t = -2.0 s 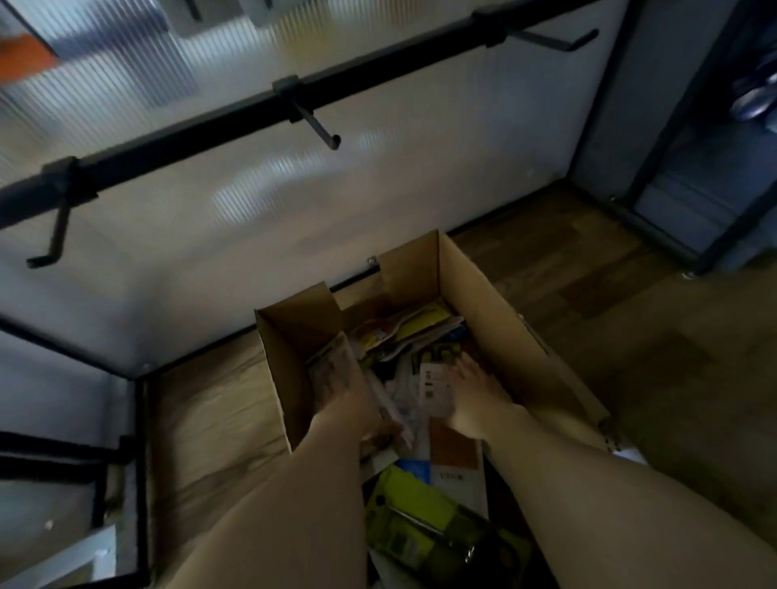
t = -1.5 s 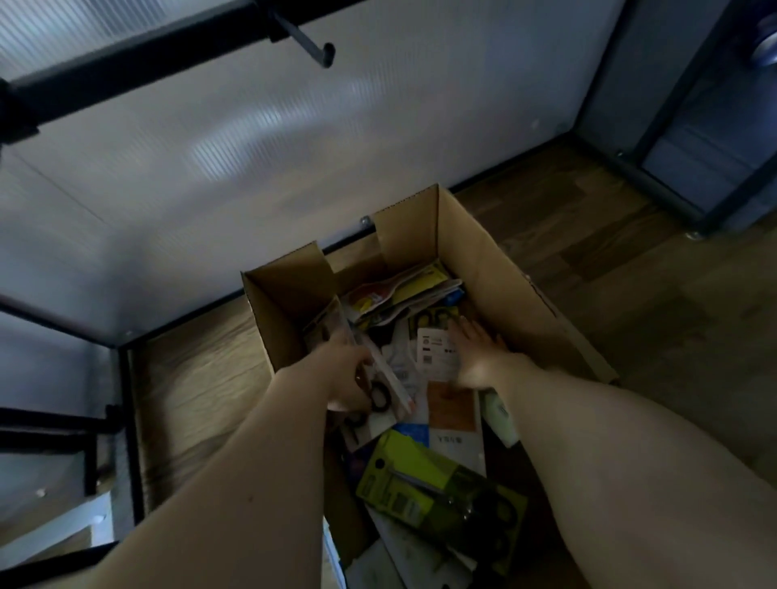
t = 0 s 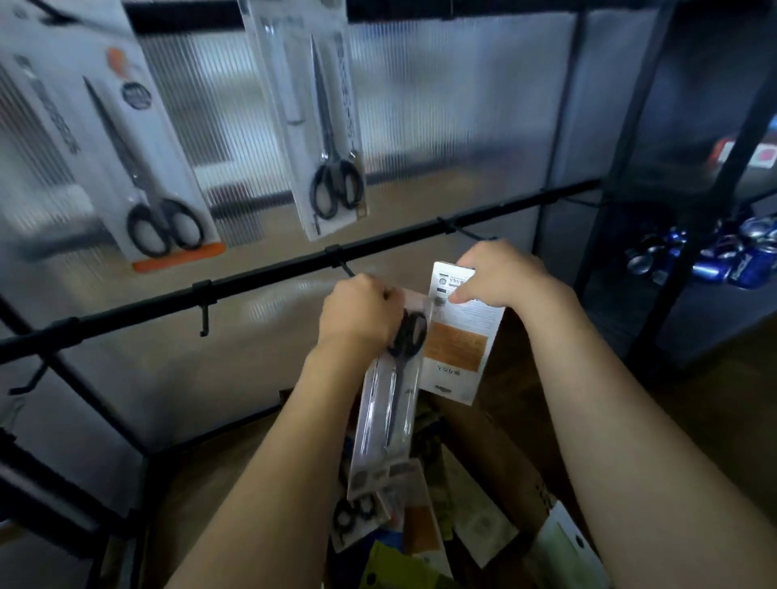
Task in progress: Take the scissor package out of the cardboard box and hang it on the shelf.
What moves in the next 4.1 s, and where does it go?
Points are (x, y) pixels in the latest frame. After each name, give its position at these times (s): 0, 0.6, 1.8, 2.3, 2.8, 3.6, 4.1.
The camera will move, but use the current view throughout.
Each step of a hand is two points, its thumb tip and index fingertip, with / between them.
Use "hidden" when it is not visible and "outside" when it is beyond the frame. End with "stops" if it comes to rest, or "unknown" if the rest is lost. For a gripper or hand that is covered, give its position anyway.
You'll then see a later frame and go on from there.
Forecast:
white scissors pack with Japanese text: (391, 389) (374, 213) hidden hidden outside outside (236, 102)
white scissors pack with Japanese text: (459, 336) (445, 204) (422, 244) (408, 248) (384, 252) (379, 249) (396, 241)
left hand: (393, 283)/(380, 311) (304, 38)/(309, 109) unknown
right hand: (448, 301)/(462, 294) (443, 178)/(467, 189) (433, 208)/(446, 215) (415, 211)/(433, 218) (393, 216)/(405, 219) (384, 212)/(398, 221) (400, 211)/(415, 218)

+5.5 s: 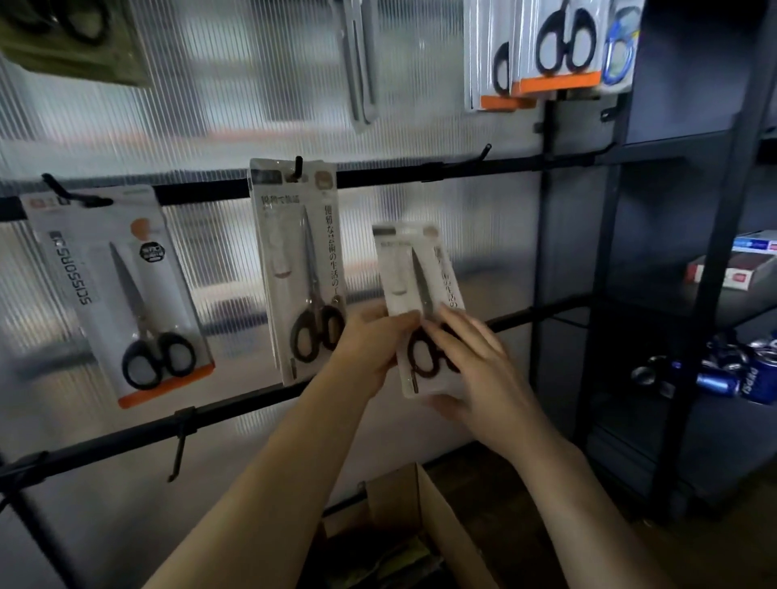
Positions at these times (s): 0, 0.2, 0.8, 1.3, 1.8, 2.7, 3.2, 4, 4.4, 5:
white scissors pack with Japanese text: (420, 304) (429, 282) (324, 255) (300, 265) (304, 273) (259, 179) stops
green scissors pack: hidden hidden hidden hidden hidden outside outside outside outside (424, 579)
white scissors pack with gold label: hidden hidden hidden hidden hidden outside outside outside outside (342, 510)
left hand: (419, 315)/(422, 310) (417, 312)/(420, 309) (326, 292)/(329, 295) (296, 284)/(292, 321) (293, 287)/(298, 311) (366, 580)/(351, 550) outside outside outside (333, 512)/(318, 512)
right hand: (426, 389)/(422, 313) (436, 393)/(439, 315) (422, 361)/(435, 314) (394, 364)/(399, 326) (385, 378)/(387, 339) outside/(371, 551) outside outside outside outside/(442, 573)

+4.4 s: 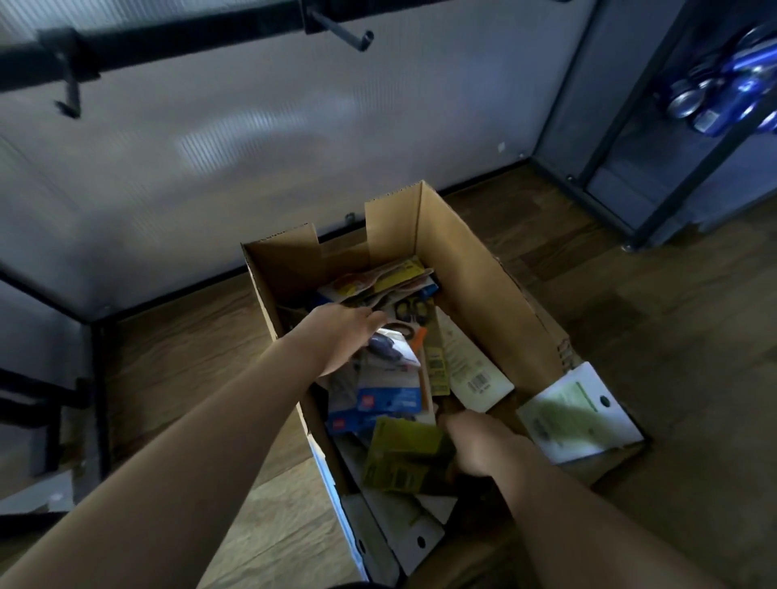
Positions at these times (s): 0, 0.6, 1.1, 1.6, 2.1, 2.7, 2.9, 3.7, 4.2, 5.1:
green scissors pack: (419, 457) (473, 264) outside hidden hidden outside outside outside outside outside
white scissors pack with gold label: (382, 344) (393, 156) hidden hidden hidden hidden hidden hidden hidden hidden
left hand: (371, 330)/(385, 312) (361, 185)/(340, 183) unknown
right hand: (449, 461)/(434, 430) (469, 292)/(466, 271) (452, 54)/(432, 42) unknown

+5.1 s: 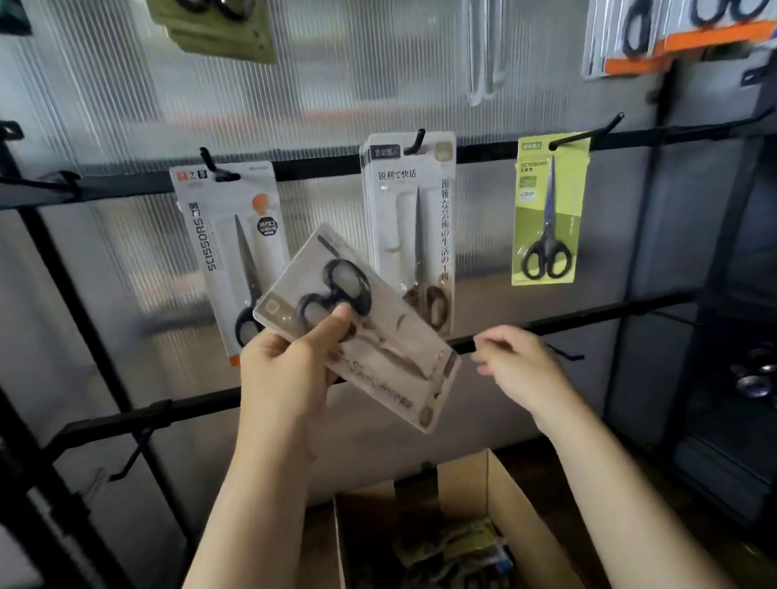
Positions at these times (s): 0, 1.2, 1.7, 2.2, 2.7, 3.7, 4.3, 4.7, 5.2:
white scissors pack with gold label: (359, 328) (286, 383) (254, 351) (255, 352) outside (36, 271) (40, 291) (40, 291) hidden
left hand: (350, 309)/(356, 311) (302, 352)/(268, 390) (242, 316)/(219, 371) (240, 315)/(223, 358) outside (39, 255)/(46, 286) (309, 486)/(257, 451) (437, 560)/(429, 504) outside/(457, 560)
right hand: (477, 338)/(465, 338) (357, 306)/(339, 289) (313, 413)/(319, 367) (301, 416)/(297, 412) (255, 444)/(266, 384) (284, 468)/(297, 397) (374, 524)/(366, 459) outside/(450, 526) outside/(502, 588)

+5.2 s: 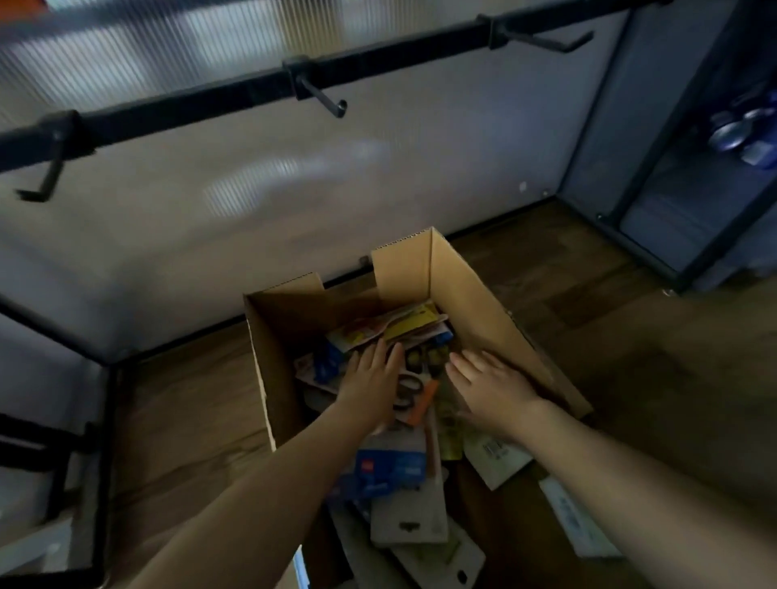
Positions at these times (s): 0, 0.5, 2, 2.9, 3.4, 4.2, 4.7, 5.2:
white and orange scissors pack: (395, 391) (395, 391) (366, 406) (419, 316) outside hidden hidden hidden
green scissors pack: (492, 447) (479, 426) (443, 387) (453, 250) outside hidden outside outside
left hand: (390, 406)/(397, 338) (382, 409)/(406, 351) (370, 386)/(318, 378) (401, 329)/(403, 334) (418, 82)/(423, 116) unknown
right hand: (451, 398)/(441, 355) (463, 447)/(460, 393) (479, 431)/(473, 425) (478, 311)/(461, 304) (589, 124)/(579, 142) outside outside outside

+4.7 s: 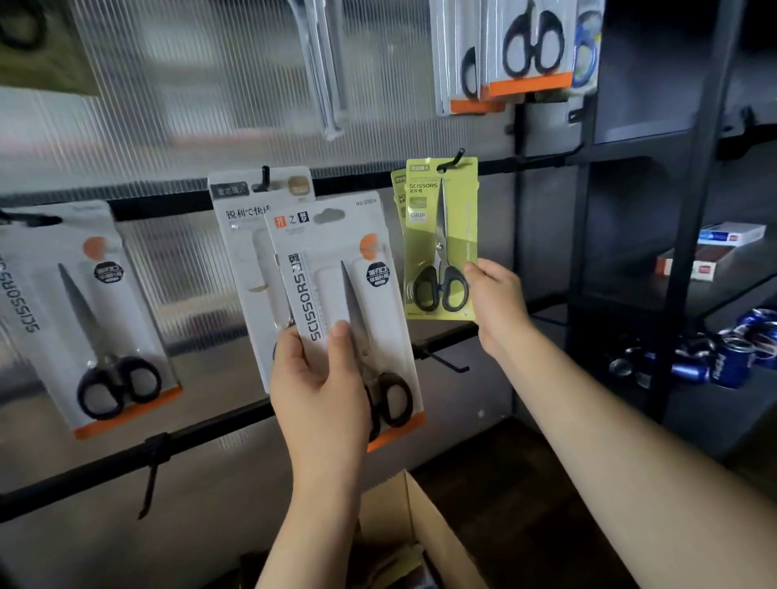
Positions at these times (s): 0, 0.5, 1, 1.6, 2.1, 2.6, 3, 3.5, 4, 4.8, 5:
white and orange scissors pack: (350, 318) (294, 340) (162, 367) outside outside (58, 331) (49, 316) (49, 316) hidden hidden hidden
left hand: (332, 318)/(322, 369) (277, 338)/(270, 387) (162, 355)/(136, 419) outside outside (45, 336)/(30, 352) (245, 487)/(211, 490) outside/(335, 546) outside outside outside
right hand: (468, 264)/(469, 273) (452, 274)/(454, 274) (376, 372)/(394, 343) (308, 424)/(324, 406) (314, 451)/(320, 423) (310, 460)/(319, 423) (339, 484)/(351, 418) outside/(398, 578) outside outside outside

